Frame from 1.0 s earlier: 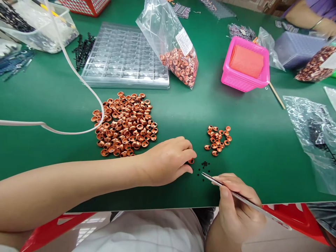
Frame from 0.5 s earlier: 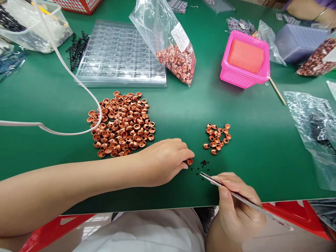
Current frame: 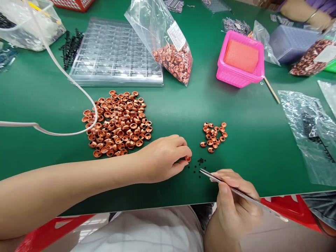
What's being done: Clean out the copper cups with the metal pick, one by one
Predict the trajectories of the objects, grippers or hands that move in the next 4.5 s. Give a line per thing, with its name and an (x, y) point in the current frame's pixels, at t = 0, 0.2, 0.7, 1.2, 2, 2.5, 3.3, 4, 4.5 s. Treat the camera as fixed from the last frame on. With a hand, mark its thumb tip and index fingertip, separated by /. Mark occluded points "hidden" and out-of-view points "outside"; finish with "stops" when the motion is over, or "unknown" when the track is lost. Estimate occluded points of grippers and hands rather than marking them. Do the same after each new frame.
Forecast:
metal tweezers: (243, 195) (259, 200) (239, 187) (236, 187) (238, 192) (238, 191) (232, 198) (228, 201) (230, 202)
small copper cup: (188, 158) (189, 161) (191, 160) (191, 161) (192, 161) (192, 161) (192, 164) stops
left hand: (185, 161)/(189, 162) (186, 162)/(191, 164) (189, 163)/(194, 163) (189, 163)/(195, 164) (190, 163)/(193, 165) stops
right hand: (223, 184)/(228, 184) (231, 184)/(237, 184) (217, 177)/(217, 173) (215, 177)/(215, 173) (215, 178)/(217, 176) (215, 177)/(217, 176) (208, 180)/(209, 177) (206, 180)/(207, 178) (206, 183)/(207, 179)

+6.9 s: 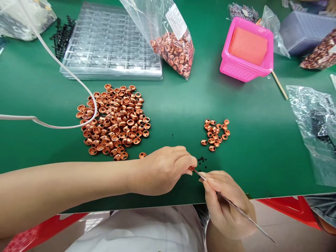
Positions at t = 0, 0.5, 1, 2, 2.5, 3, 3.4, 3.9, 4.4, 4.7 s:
metal tweezers: (235, 206) (247, 200) (252, 197) (237, 197) (236, 198) (230, 203) (241, 197) (238, 195) (237, 196) (243, 198)
small copper cup: (192, 168) (195, 165) (194, 165) (195, 165) (194, 165) (191, 165) (176, 162) hidden hidden hidden
left hand: (191, 168)/(193, 171) (194, 168)/(200, 167) (193, 167)/(197, 166) (193, 167)/(199, 166) (193, 167)/(199, 167) (191, 166)/(192, 167) (175, 162)/(176, 167) (168, 172)/(174, 163) (148, 142)/(159, 140) (207, 133)/(215, 124)
right hand: (208, 185)/(209, 182) (220, 184)/(227, 183) (226, 181)/(232, 181) (212, 181)/(215, 179) (210, 182)/(213, 179) (205, 184)/(206, 181) (214, 181)/(221, 181) (212, 183)/(219, 180) (211, 184)/(218, 184) (219, 186)/(227, 186)

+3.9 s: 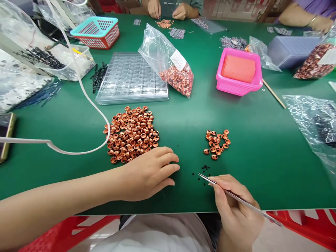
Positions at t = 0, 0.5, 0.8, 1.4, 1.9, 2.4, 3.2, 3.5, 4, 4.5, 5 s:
metal tweezers: (240, 200) (238, 201) (245, 203) (244, 205) (245, 205) (246, 204) (246, 203) (262, 210) (254, 197) (244, 192) (244, 193)
small copper cup: hidden hidden hidden hidden hidden (194, 148) (193, 154) (193, 166) stops
left hand: (174, 178)/(180, 171) (158, 152)/(166, 149) (207, 143)/(215, 135) (231, 150)/(237, 149) (204, 153)/(215, 143) (195, 156)/(196, 146) (191, 157)/(195, 155) (191, 169)/(197, 167) (194, 169)/(195, 167) stops
right hand: (215, 190)/(220, 185) (215, 191)/(219, 188) (222, 192)/(228, 190) (222, 194)/(229, 193) (223, 194)/(229, 193) (224, 192)/(228, 190) (223, 191)/(227, 189) (234, 191)/(239, 190) (231, 186)/(232, 183) (222, 181)/(222, 177) (222, 183)/(222, 179)

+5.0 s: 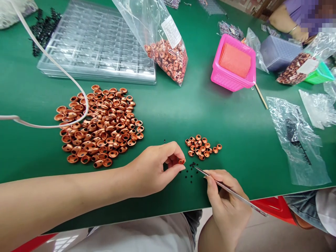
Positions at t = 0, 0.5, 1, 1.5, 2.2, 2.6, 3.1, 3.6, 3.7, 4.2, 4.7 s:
metal tweezers: (230, 191) (229, 192) (225, 204) (222, 205) (217, 210) (220, 210) (221, 208) (226, 208) (225, 210) (224, 211) (227, 207)
small copper cup: (182, 162) (182, 161) (183, 168) (183, 168) (183, 167) (184, 168) (184, 169) (183, 175) (182, 175) (183, 172) (185, 172)
left hand: (182, 166)/(183, 163) (182, 165)/(188, 161) (185, 175)/(185, 169) (186, 176)/(187, 170) (184, 170)/(188, 168) (184, 171)/(188, 167) (184, 170)/(187, 169) (183, 176)/(186, 177) (182, 176)/(185, 178) (182, 174)/(185, 176) (186, 175)/(187, 174)
right hand: (209, 180)/(211, 178) (207, 180)/(210, 179) (203, 187)/(206, 187) (199, 186)/(201, 185) (196, 187)/(196, 187) (197, 188)/(199, 187) (198, 187)/(200, 185) (200, 191)/(202, 189) (200, 191)/(202, 190) (198, 190)/(199, 187) (200, 188)/(204, 185)

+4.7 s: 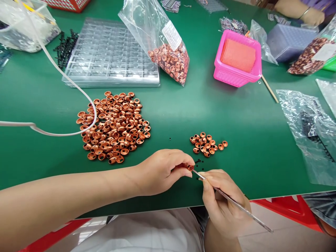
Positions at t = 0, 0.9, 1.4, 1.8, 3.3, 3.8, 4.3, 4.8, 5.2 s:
metal tweezers: (233, 201) (224, 229) (208, 219) (204, 220) (207, 215) (202, 214) (254, 207) (259, 208) (261, 200)
small copper cup: (190, 168) (190, 176) (190, 184) (189, 186) (191, 185) (189, 186) hidden hidden hidden
left hand: (191, 171)/(192, 170) (192, 180)/(197, 177) (191, 188)/(195, 188) (189, 185)/(194, 190) (190, 187)/(194, 187) (188, 187)/(192, 191) (154, 160)/(160, 162) (194, 159)/(193, 160) (190, 157)/(187, 161)
right hand: (205, 183)/(208, 180) (206, 194)/(202, 186) (201, 199)/(190, 189) (207, 210)/(186, 192) (202, 198)/(192, 189) (194, 198)/(185, 190) (227, 184)/(230, 183) (233, 184)/(233, 182) (242, 186)/(238, 179)

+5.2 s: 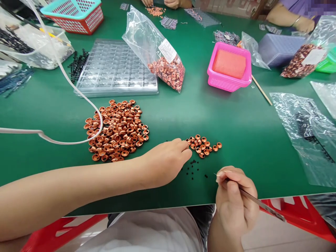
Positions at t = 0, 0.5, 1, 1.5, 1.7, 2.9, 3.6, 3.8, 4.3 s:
metal tweezers: (249, 196) (247, 190) (228, 177) (227, 180) (226, 180) (228, 183) (221, 193) (217, 191) (215, 192)
left hand: (185, 157)/(183, 162) (179, 160)/(181, 163) (173, 163)/(179, 168) (177, 162)/(181, 158) (177, 161)/(181, 158) (178, 162)/(182, 157) (181, 165)/(186, 165) (181, 165)/(185, 166) (181, 165)/(188, 164)
right hand: (232, 183)/(228, 176) (256, 193)/(234, 173) (212, 171)/(215, 165) (210, 173)/(213, 169) (210, 173)/(212, 170) (210, 174)/(212, 173) (205, 182)/(207, 180) (201, 180)/(201, 178) (198, 180)/(197, 175)

